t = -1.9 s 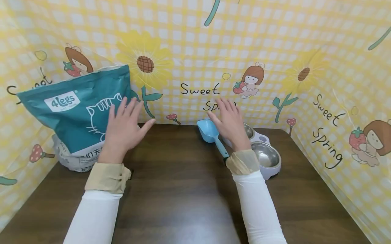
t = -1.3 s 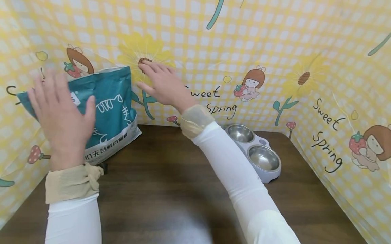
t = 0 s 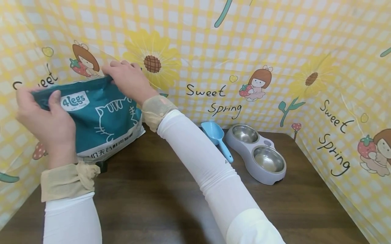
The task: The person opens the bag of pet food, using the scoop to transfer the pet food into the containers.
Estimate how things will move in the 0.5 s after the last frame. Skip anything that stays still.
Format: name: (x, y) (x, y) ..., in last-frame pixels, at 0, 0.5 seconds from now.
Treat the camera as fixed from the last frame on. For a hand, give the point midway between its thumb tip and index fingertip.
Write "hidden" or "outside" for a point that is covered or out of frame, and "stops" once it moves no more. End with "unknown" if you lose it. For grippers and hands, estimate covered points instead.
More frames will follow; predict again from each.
teal pet food bag: (97, 120) (106, 121)
left hand: (48, 84) (64, 85)
right hand: (104, 82) (117, 84)

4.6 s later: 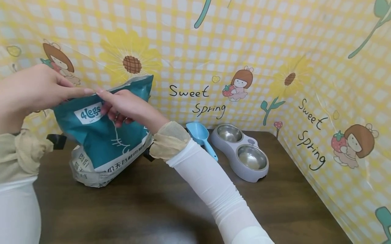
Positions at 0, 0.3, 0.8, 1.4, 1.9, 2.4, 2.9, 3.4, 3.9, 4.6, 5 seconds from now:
left hand: (77, 94) (77, 92) (78, 96) (81, 95) (82, 94) (80, 94) (88, 92) (86, 97) (87, 96) (77, 91) (92, 92)
right hand: (96, 104) (96, 103) (95, 104) (99, 102) (102, 99) (102, 99) (97, 102) (99, 106) (106, 102) (110, 107) (108, 102)

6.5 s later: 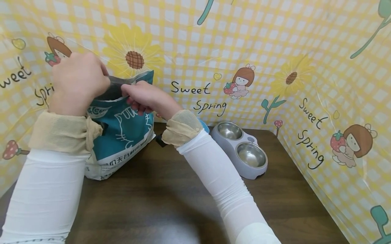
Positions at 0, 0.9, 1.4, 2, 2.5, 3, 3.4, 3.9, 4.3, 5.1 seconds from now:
teal pet food bag: (114, 127) (116, 126) (120, 126) (121, 126) (126, 124) (118, 125) (117, 125) (107, 124) (99, 119) (113, 126)
left hand: (101, 78) (100, 84) (113, 85) (105, 73) (101, 71) (96, 82) (92, 81) (74, 74) (69, 79) (111, 97)
right hand: (123, 100) (126, 96) (131, 88) (138, 92) (151, 94) (144, 94) (135, 95) (121, 88) (117, 98) (141, 120)

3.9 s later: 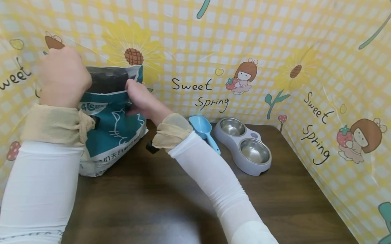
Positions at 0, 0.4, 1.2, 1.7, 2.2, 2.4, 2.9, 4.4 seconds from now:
teal pet food bag: (107, 123) (100, 119) (113, 126) (120, 135) (117, 135) (119, 136) (122, 137) (123, 139)
left hand: (71, 74) (67, 78) (110, 96) (122, 102) (115, 104) (120, 109) (130, 114) (126, 117)
right hand: (120, 87) (117, 97) (142, 119) (149, 131) (144, 134) (149, 143) (155, 150) (159, 154)

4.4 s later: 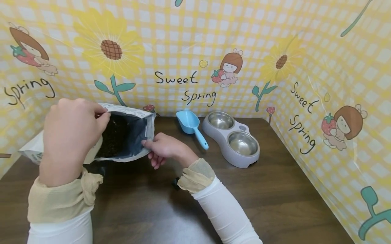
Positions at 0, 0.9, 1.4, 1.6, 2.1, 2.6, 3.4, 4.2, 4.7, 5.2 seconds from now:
light blue plastic scoop: (191, 125) (191, 125) (190, 125) (190, 125) (189, 125) (191, 126) (190, 127) (188, 114) (182, 109) (179, 119)
right hand: (142, 151) (189, 116) (191, 133) (191, 136) (192, 139) (191, 139) (190, 140) (192, 129) (195, 125) (199, 134)

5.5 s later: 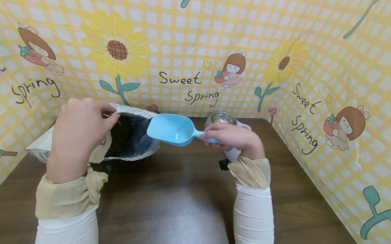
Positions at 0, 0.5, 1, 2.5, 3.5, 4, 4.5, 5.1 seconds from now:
light blue plastic scoop: (176, 131) (153, 139) (142, 135) (133, 131) (130, 142) (130, 145) stops
left hand: (111, 113) (114, 117) (114, 118) (115, 117) (117, 118) stops
right hand: (200, 142) (180, 148) (164, 148) (140, 144) (138, 151) (139, 154) (137, 152) (142, 150)

